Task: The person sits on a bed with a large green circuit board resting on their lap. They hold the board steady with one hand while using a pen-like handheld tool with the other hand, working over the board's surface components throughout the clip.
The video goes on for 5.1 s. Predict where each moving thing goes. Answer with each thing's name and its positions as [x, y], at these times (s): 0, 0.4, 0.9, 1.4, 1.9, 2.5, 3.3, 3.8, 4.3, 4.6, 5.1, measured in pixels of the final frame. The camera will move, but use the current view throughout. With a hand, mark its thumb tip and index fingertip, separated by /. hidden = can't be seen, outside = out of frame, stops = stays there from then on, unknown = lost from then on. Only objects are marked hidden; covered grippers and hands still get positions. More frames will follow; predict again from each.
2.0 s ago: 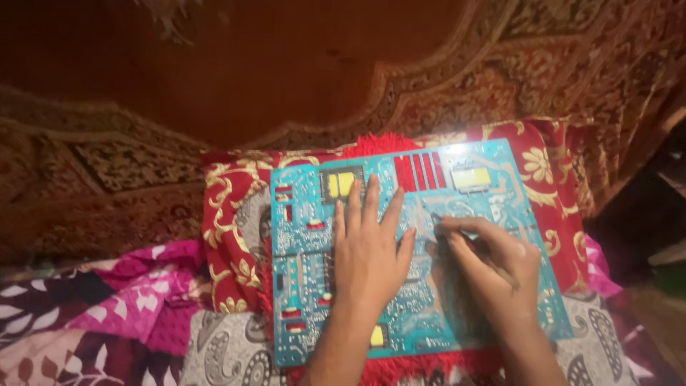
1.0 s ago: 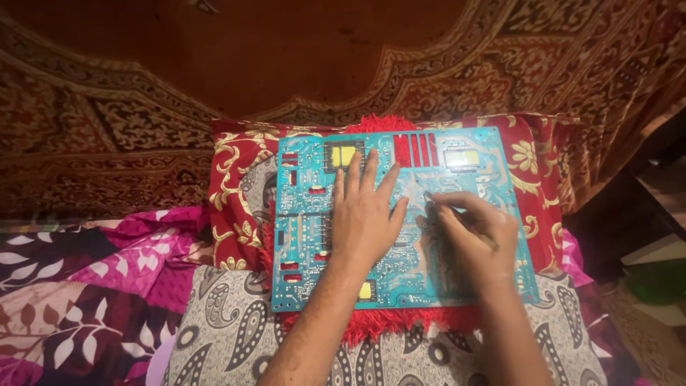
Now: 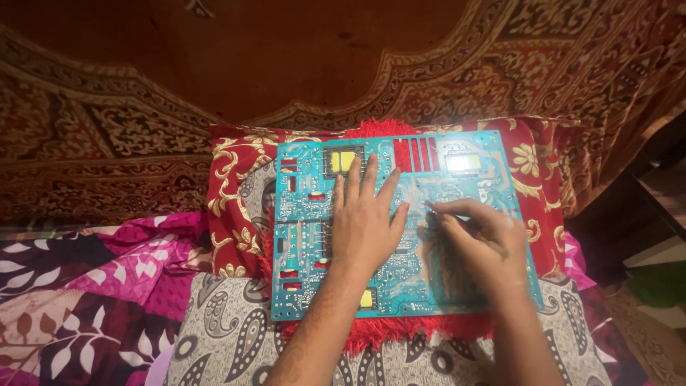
red and black pen-like tool: [465, 224] [465, 223] [460, 223] [458, 228] [463, 231] [470, 234] [471, 230] [472, 227] [470, 198] [466, 210] [465, 214]
right hand: [444, 219]/[439, 206] [442, 218]/[439, 204] [442, 211]/[441, 200] [436, 218]/[438, 202] [442, 220]/[442, 203] [445, 221]/[445, 215] [447, 219]/[445, 209] [448, 217]/[448, 206] [446, 196]/[444, 184] [448, 205]/[443, 190] [446, 207]/[448, 194]

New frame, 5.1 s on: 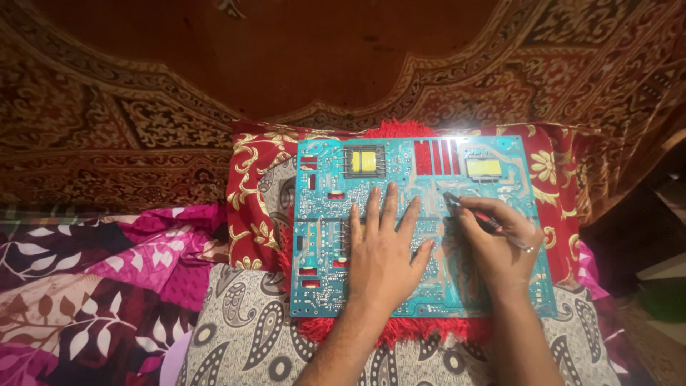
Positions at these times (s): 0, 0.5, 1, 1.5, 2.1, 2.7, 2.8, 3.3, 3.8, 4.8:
red and black pen-like tool: [485, 220] [483, 226] [486, 229] [483, 228] [484, 232] [484, 233] [486, 234] [485, 229] [487, 233] [482, 230]
right hand: [466, 212]/[468, 199] [463, 216]/[462, 208] stops

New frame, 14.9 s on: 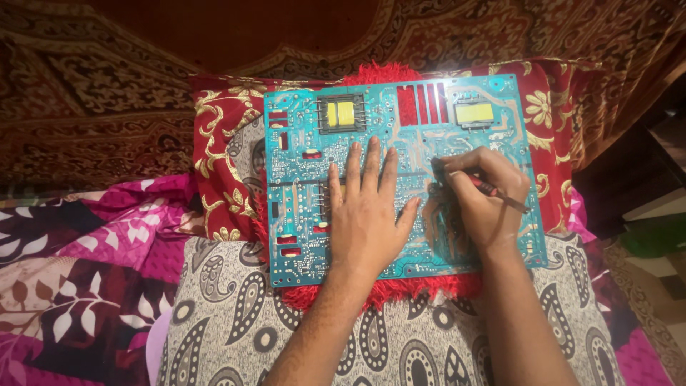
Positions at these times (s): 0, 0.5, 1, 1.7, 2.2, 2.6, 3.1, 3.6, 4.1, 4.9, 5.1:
red and black pen-like tool: [480, 186] [482, 186] [481, 187] [479, 187] [476, 183] [480, 184] [484, 187] [474, 181] [480, 186] [482, 161] [487, 161]
right hand: [458, 171]/[454, 168] [457, 172]/[453, 168] [456, 168]/[451, 164] [453, 170]/[448, 167] [457, 172]/[450, 167] [456, 173]/[452, 170] [456, 173]/[451, 168] [451, 169]/[446, 165] [453, 169]/[450, 165] [458, 148]/[461, 142] [460, 148]/[464, 143]

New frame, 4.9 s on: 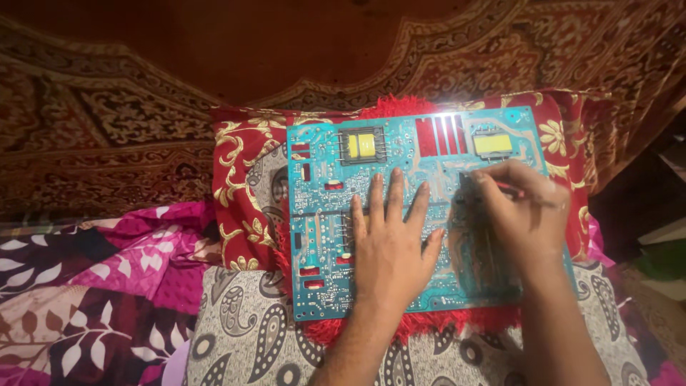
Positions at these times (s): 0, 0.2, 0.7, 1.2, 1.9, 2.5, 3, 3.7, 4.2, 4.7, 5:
red and black pen-like tool: [507, 190] [512, 190] [519, 203] [520, 204] [514, 202] [510, 202] [515, 204] [512, 203] [524, 205] stops
right hand: [482, 177]/[484, 171] [483, 177]/[487, 171] [486, 185]/[485, 179] [489, 183]/[489, 179] [485, 182]/[486, 175] [484, 182]/[485, 175] [484, 185]/[485, 178] [484, 187]/[485, 178] [490, 190]/[489, 182] stops

